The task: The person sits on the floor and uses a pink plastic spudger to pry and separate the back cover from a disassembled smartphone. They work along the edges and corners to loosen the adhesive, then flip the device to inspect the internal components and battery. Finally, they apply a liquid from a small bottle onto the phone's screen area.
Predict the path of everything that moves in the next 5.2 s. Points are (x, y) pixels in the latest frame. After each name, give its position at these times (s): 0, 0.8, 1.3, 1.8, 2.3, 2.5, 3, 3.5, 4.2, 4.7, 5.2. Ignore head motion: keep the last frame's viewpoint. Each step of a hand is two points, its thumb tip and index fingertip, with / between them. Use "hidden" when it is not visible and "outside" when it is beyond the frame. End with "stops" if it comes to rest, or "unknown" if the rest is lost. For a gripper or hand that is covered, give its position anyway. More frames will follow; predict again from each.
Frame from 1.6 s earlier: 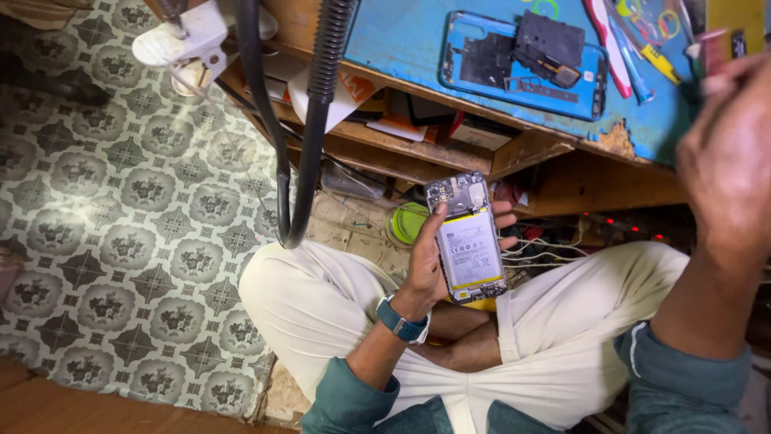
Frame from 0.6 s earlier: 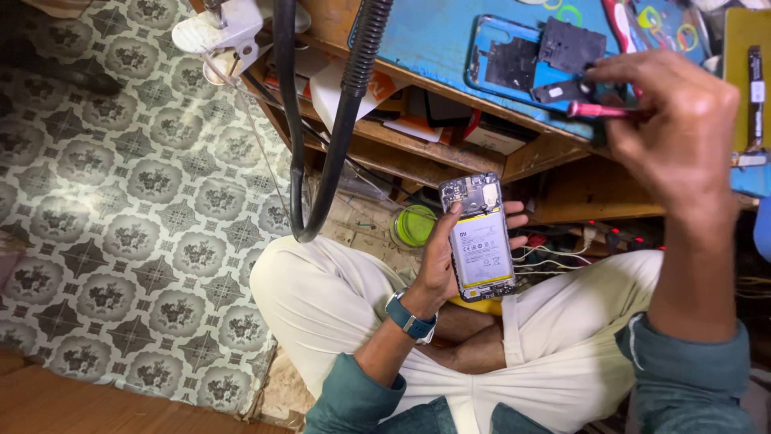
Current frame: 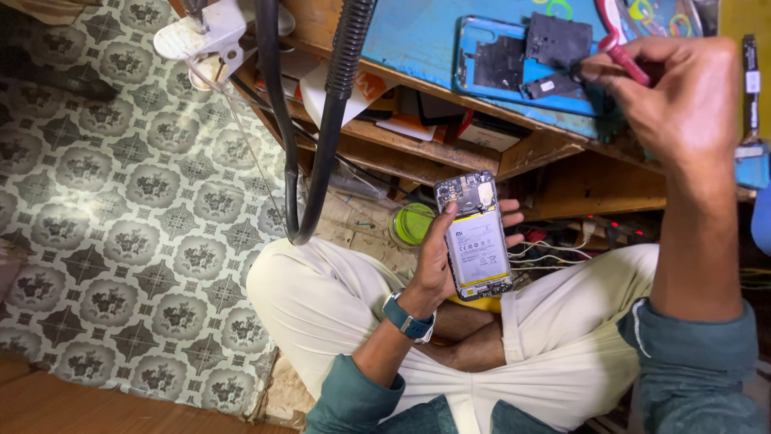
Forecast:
opened smartphone: (473, 236) (473, 234) (473, 235) (473, 236) (476, 237) (471, 240) (489, 254) stops
pink screwdriver: (626, 63) (671, 63) (628, 69) (650, 58) (626, 69) (609, 71) (535, 212) (513, 225) (552, 226) (570, 213) (562, 219)
left hand: (449, 202)/(501, 193) (448, 200)/(496, 189) (446, 201)/(497, 192) (447, 201)/(498, 192) (433, 198)/(493, 188) (434, 200)/(493, 188) (480, 227)/(496, 227) (484, 228)/(497, 231) (483, 230)/(501, 234) (487, 229)/(501, 227) (486, 229)/(498, 228)
right hand: (597, 67)/(600, 55) (634, 72)/(641, 52) (606, 82)/(619, 67) (622, 71)/(641, 59) (607, 89)/(621, 65) (605, 86)/(620, 71) (528, 217)/(528, 208) (510, 222)/(504, 210) (542, 210)/(546, 202) (551, 216)/(629, 207) (543, 220)/(615, 220)

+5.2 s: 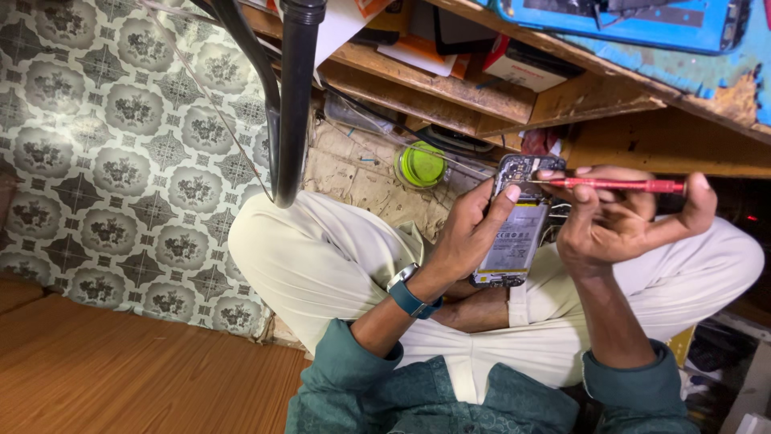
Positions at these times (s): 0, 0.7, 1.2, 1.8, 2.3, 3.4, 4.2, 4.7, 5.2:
opened smartphone: (514, 223) (511, 223) (505, 226) (505, 226) (503, 231) (505, 239) (506, 226) stops
pink screwdriver: (612, 184) (601, 183) (569, 175) (558, 173) (555, 179) (551, 174) (579, 158) (580, 161) (583, 163)
left hand: (514, 192)/(528, 189) (512, 190)/(510, 179) (510, 188)/(509, 181) (507, 186)/(510, 179) (505, 189)/(507, 176) (506, 195)/(509, 179) (510, 189)/(510, 170) stops
right hand: (586, 183)/(684, 193) (581, 180)/(675, 187) (534, 180)/(605, 166) (529, 185)/(606, 159) (523, 188)/(583, 154) (520, 192)/(584, 161) (542, 176)/(632, 138) (541, 176)/(637, 151) (541, 174)/(639, 153)

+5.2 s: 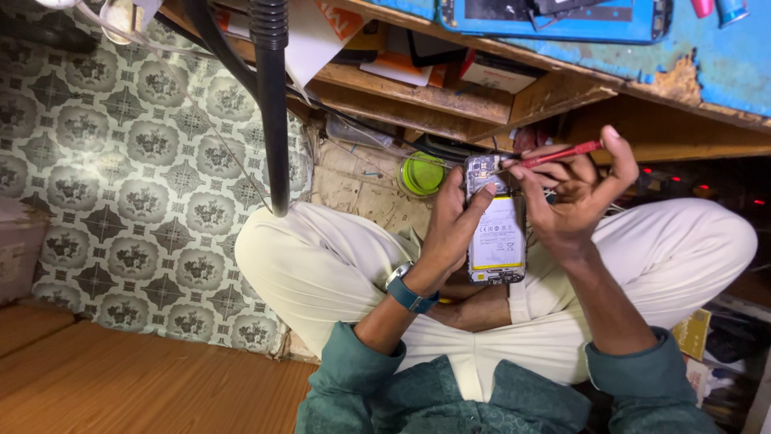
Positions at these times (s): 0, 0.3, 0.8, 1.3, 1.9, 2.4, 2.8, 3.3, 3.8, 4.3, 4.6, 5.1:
opened smartphone: (495, 221) (496, 223) (496, 223) (494, 222) (500, 214) (475, 213) (470, 211) (504, 193) (508, 184) (499, 168) (500, 170) (493, 189)
pink screwdriver: (557, 156) (517, 179) (527, 172) (536, 169) (560, 240) (461, 273) (461, 267) (544, 231) (572, 195) (562, 204) (564, 205) (554, 219)
left hand: (493, 187)/(490, 172) (493, 196)/(491, 171) (494, 192)/(490, 174) (495, 190)/(491, 175) (485, 181)/(491, 160) (440, 176)/(502, 145) (436, 170)/(493, 146) (481, 176)/(484, 165) (487, 180)/(480, 150) (484, 178)/(478, 148) (486, 182)/(481, 151) (455, 169)/(469, 163)
right hand: (522, 170)/(603, 141) (503, 181)/(552, 166) (505, 181)/(561, 149) (514, 176)/(585, 157) (520, 240)/(531, 234) (455, 262)/(467, 241) (461, 262)/(463, 238) (533, 227)/(536, 212) (567, 209)/(546, 197) (538, 216)/(538, 202) (535, 217)/(539, 204) (526, 229)/(531, 218)

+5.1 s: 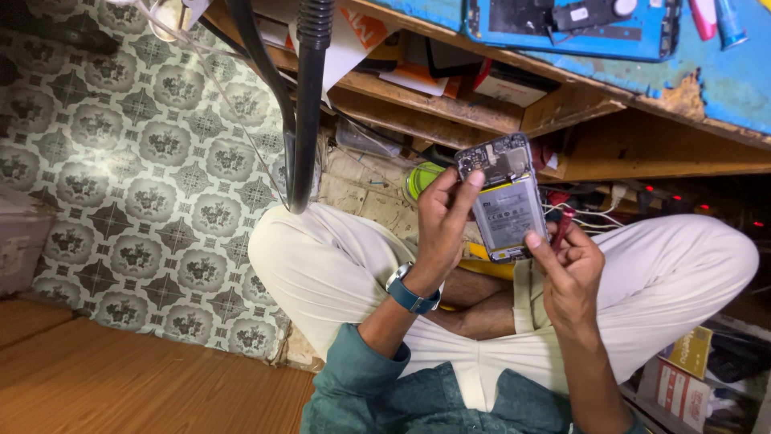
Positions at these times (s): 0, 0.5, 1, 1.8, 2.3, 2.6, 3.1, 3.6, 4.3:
opened smartphone: (504, 198) (518, 192) (493, 196) (467, 186) (506, 196) (515, 202) (519, 204) (518, 202) (512, 200)
pink screwdriver: (561, 230) (573, 226) (485, 280) (515, 270) (590, 205) (576, 182) (577, 180) (573, 179) outside
left hand: (470, 176)/(483, 172) (467, 185)/(509, 156) (449, 177)/(501, 139) (437, 174)/(445, 130) (492, 191)/(473, 153) (506, 201)/(490, 161) (511, 204)/(494, 162) (507, 205)/(489, 166) (496, 188)/(474, 150)
right hand: (534, 239)/(539, 229) (540, 240)/(543, 228) (476, 283)/(500, 259) (503, 254)/(513, 231) (554, 215)/(551, 197) (547, 190)/(548, 178) (542, 189)/(550, 181) (541, 186)/(543, 180) (655, 58)/(702, 48)

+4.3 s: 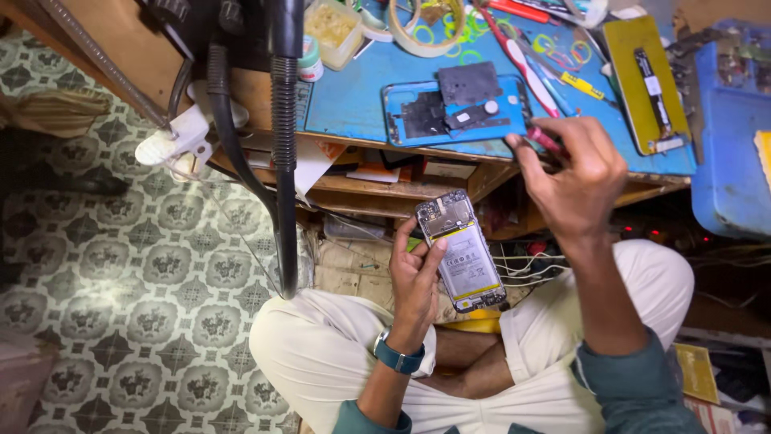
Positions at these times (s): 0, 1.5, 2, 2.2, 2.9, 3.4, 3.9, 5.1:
opened smartphone: (460, 251) (481, 261) (458, 173) (453, 175) (391, 153) (370, 190) (490, 257) (419, 302)
pink screwdriver: (546, 141) (639, 90) stops
left hand: (444, 243)/(422, 216) (535, 296)/(464, 177) (476, 187)/(441, 133) (469, 184)/(437, 137) (403, 181)/(354, 116) (383, 216)/(334, 154) (476, 274)/(465, 242) (419, 320)/(426, 288)
right hand: (516, 138)/(540, 129) (534, 271)/(515, 243) (616, 66)/(618, 64) (586, 211)/(592, 195) (500, 189)/(491, 176) (509, 166)/(504, 151) (516, 219)/(510, 195) (341, 257)/(336, 243)

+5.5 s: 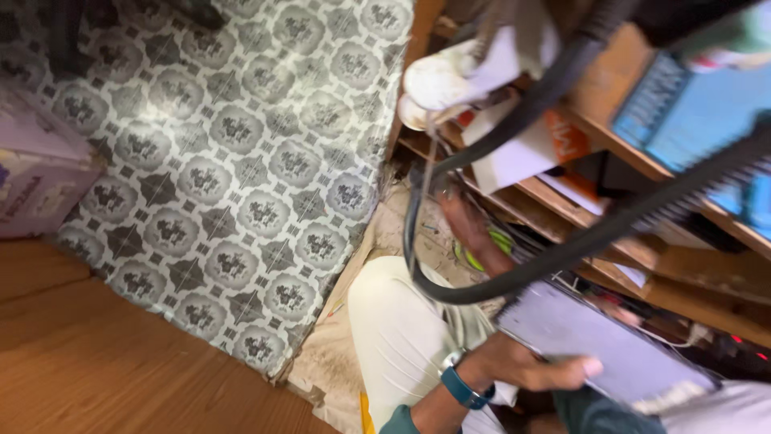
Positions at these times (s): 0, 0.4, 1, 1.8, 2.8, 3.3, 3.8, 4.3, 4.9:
opened smartphone: (602, 347) (530, 296) (700, 276) outside outside outside outside outside outside
left hand: (592, 370)/(602, 335) (540, 321)/(531, 261) (721, 293)/(706, 227) outside outside outside outside outside outside
right hand: (458, 233)/(458, 212) (531, 306)/(535, 277) outside outside outside outside outside outside outside

